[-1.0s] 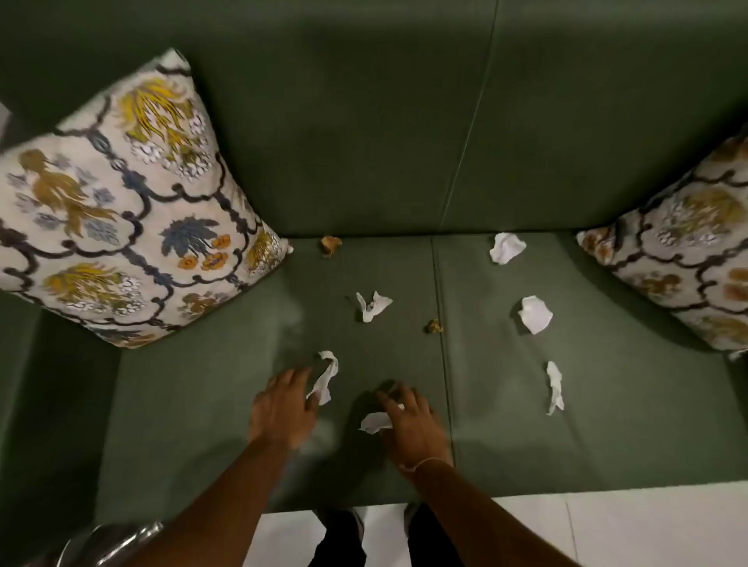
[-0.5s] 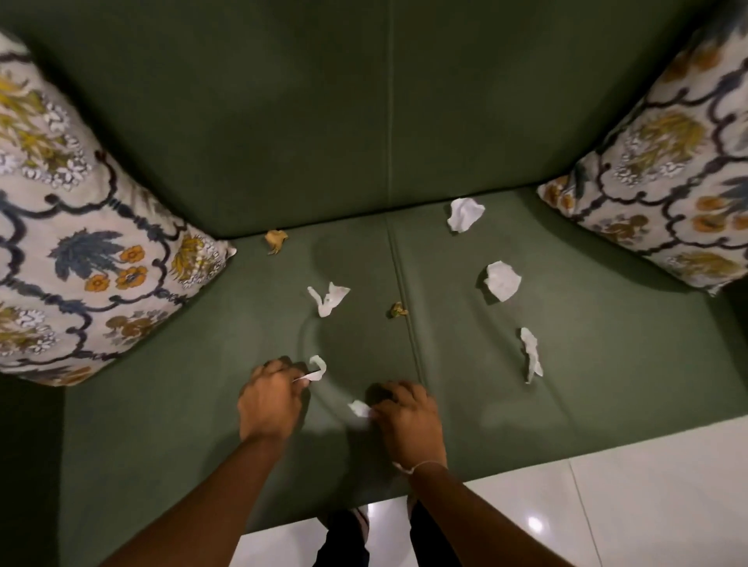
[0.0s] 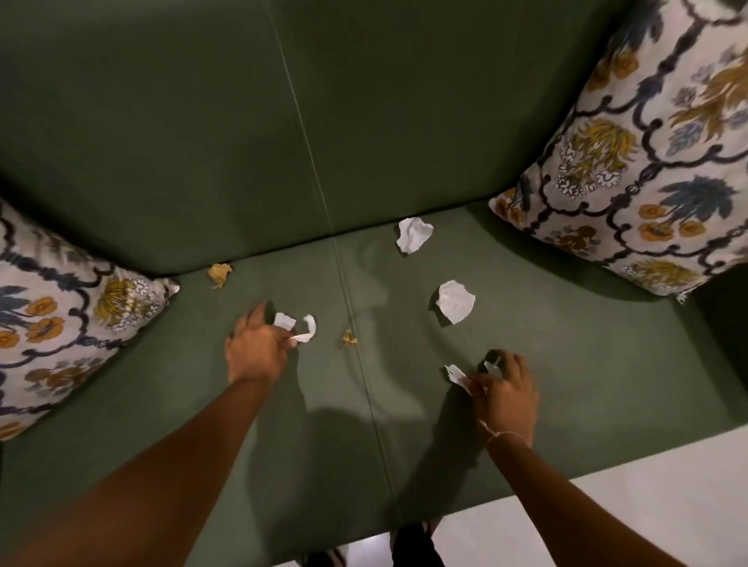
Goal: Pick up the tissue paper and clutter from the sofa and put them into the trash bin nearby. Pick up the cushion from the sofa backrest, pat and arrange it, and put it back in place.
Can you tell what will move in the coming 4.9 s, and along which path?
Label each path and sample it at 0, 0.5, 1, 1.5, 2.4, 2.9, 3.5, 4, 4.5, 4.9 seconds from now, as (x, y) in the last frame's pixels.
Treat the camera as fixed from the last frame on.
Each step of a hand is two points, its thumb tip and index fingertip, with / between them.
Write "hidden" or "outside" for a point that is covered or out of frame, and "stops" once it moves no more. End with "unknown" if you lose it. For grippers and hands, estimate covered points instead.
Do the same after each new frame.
twisted white tissue strip: (307, 330) (282, 367) outside hidden hidden hidden hidden hidden hidden hidden
small white tissue piece: (457, 376) (417, 395) (172, 541) hidden hidden hidden hidden hidden hidden hidden
folded white tissue scrap: (283, 321) (266, 375) outside hidden hidden hidden hidden hidden hidden hidden
long white tissue strip: (492, 367) (428, 429) outside hidden hidden hidden hidden hidden hidden hidden
round white tissue wad: (455, 302) (455, 302) (455, 302) (455, 302) (455, 302) (455, 302) (429, 295) (388, 254) (351, 314) (222, 448)
crumpled white tissue wad: (414, 235) (414, 235) (414, 235) (414, 235) (414, 235) (414, 235) (414, 235) (401, 231) (364, 290) hidden
crumpled orange-brown scrap: (220, 274) (220, 274) (220, 274) (220, 274) (220, 274) (220, 274) (220, 274) (220, 271) (243, 312) (125, 492)
left hand: (291, 344)/(291, 335) (273, 387)/(270, 373) outside outside outside (308, 353)/(306, 332) (322, 332)/(328, 321) (235, 277)/(212, 279) (248, 319)/(239, 322) (137, 499)/(138, 506)
right hand: (467, 384)/(470, 378) (423, 402)/(425, 391) (177, 556)/(179, 548) outside outside/(148, 545) (424, 327)/(428, 307) (434, 291)/(432, 281) (390, 247)/(401, 239) (348, 302)/(354, 297) (220, 439)/(226, 426)

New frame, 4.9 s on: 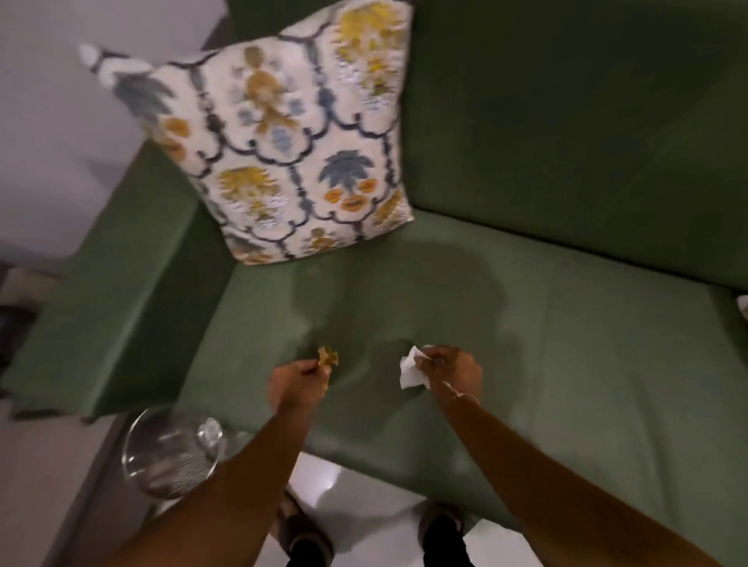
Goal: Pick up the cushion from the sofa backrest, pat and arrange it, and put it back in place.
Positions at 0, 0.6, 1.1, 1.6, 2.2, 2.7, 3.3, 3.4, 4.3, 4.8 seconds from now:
round white tissue wad: (411, 368) (185, 449) hidden hidden hidden hidden hidden hidden hidden hidden
crumpled orange-brown scrap: (327, 355) (157, 454) hidden hidden hidden hidden hidden hidden hidden hidden
floral patterned cushion: (286, 146) (286, 146) (286, 146) (286, 146) (305, 173) (416, 189) stops
floral patterned cushion: (742, 306) (742, 306) (742, 306) (742, 306) (742, 306) (742, 306) (742, 306) (742, 306) outside outside
left hand: (331, 366)/(329, 372) (157, 453)/(154, 473) (133, 464)/(140, 468) (157, 411)/(154, 392) (196, 178)/(189, 151) (331, 156)/(328, 113) (342, 186)/(335, 182) (380, 198)/(369, 196) outside outside
right hand: (415, 361)/(418, 354) (182, 445)/(194, 442) (169, 450)/(185, 432) (268, 366)/(287, 338) (359, 144)/(406, 110) (499, 178)/(533, 150) (514, 189)/(559, 181) (561, 213)/(604, 205) outside outside

